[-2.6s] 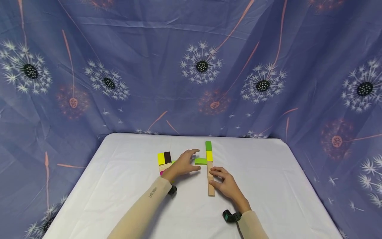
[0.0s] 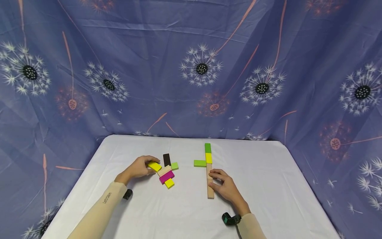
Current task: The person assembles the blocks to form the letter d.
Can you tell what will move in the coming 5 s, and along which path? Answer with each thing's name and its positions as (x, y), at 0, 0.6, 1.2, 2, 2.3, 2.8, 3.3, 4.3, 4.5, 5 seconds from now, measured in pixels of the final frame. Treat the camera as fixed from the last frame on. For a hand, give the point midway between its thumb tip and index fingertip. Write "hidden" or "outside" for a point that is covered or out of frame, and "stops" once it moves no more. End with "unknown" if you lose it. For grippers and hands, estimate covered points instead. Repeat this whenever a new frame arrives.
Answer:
long yellow block: (155, 166) (154, 167) (153, 164) (162, 160) (169, 161) (183, 163) (186, 163) stops
left hand: (157, 169) (156, 170) (154, 166) (164, 162) (172, 161) (186, 164) (189, 164) (190, 165) (190, 165) (188, 162)

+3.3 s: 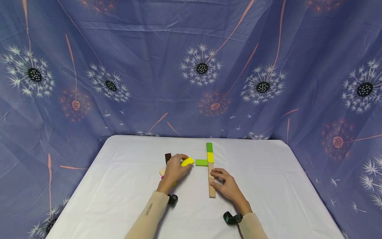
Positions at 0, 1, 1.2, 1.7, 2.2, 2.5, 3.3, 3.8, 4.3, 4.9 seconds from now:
left hand: (190, 163) (192, 164) (192, 165) (190, 162) (183, 162) (179, 159) (170, 160) (166, 162) (166, 162) (172, 164)

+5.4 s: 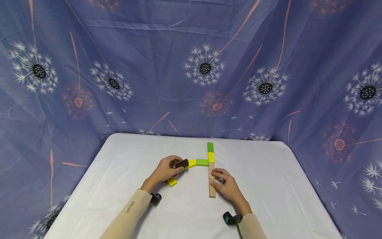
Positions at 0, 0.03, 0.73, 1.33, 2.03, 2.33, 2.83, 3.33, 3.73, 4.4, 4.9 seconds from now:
dark brown block: (182, 164) (182, 164) (170, 164) (186, 171) (177, 171) (172, 170) (191, 180) (178, 173) stops
magenta block: (169, 175) (169, 175) (169, 175) (162, 174) (153, 172) (149, 171) stops
small yellow square block: (172, 182) (172, 182) (172, 182) (172, 182) (172, 182) (172, 182) (163, 178) (155, 175) stops
left hand: (182, 167) (182, 167) (172, 167) (187, 175) (178, 173) (174, 172) (190, 182) (178, 175) stops

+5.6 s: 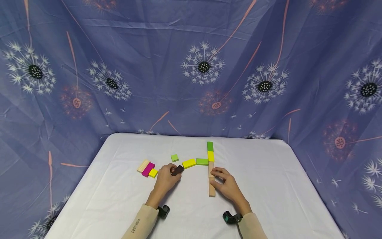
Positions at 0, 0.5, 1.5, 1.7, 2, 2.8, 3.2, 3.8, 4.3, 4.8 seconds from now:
pale wooden block: (143, 166) (143, 166) (143, 166) (143, 166) (143, 166) (142, 166) (141, 168) (140, 169) (150, 175) (163, 181)
left hand: (178, 174) (178, 174) (160, 167) (152, 167) (147, 167) (143, 168) (143, 171) (142, 171) (152, 177) (165, 185)

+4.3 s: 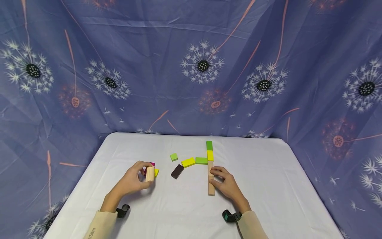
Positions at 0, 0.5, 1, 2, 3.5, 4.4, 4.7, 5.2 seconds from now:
pale wooden block: (150, 174) (163, 180) (168, 183) (173, 186) (176, 185) stops
left hand: (151, 176) (164, 184) (169, 186) (174, 189) (177, 190) (177, 190) (177, 190) (176, 185)

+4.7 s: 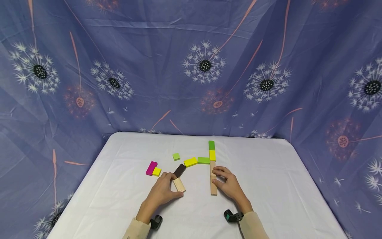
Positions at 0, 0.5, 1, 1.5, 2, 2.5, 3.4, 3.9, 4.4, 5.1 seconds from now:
left hand: (179, 189) (178, 184) (180, 185) (179, 184) (179, 182) (166, 170) (155, 170) (152, 172) (150, 173) (149, 174)

